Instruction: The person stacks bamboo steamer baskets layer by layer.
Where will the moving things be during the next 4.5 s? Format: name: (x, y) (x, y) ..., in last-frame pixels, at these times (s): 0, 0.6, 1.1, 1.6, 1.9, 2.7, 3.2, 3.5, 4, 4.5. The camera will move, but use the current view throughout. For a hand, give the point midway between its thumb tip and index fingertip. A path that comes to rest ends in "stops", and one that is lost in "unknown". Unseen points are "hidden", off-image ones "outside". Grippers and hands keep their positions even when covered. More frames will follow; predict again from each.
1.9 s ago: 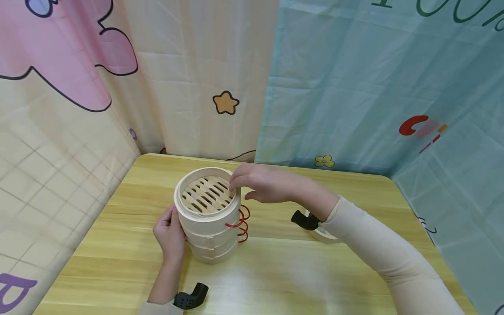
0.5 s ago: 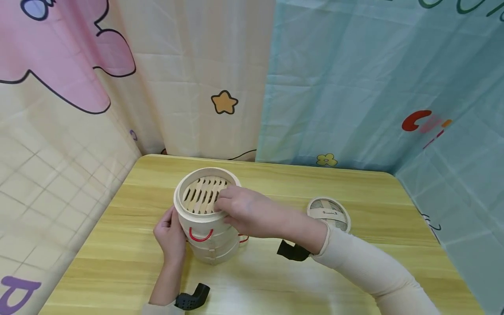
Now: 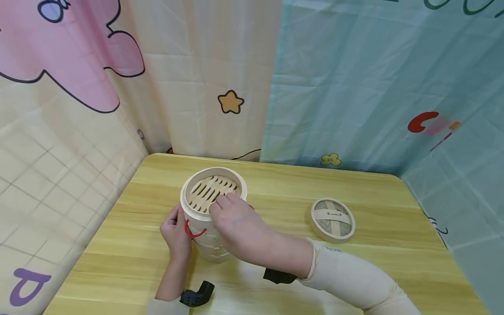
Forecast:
left hand: (183, 203) (182, 204) (183, 203) (184, 203) (183, 204) (183, 202) (183, 202) (183, 202) (183, 203) (167, 196)
right hand: (218, 220) (199, 227) (232, 202) (237, 209) (236, 210) (226, 218) (222, 220) (221, 221) (220, 221) (225, 213)

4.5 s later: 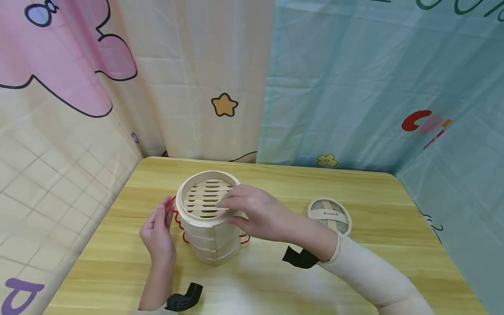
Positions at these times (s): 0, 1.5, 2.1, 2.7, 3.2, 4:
round woven bamboo steamer lid: (329, 218) (328, 217) (323, 217) (300, 180) (275, 159) (215, 176)
left hand: (162, 201) (171, 197) stops
right hand: (221, 217) (327, 216) (320, 212) (295, 175) (265, 153) (206, 168)

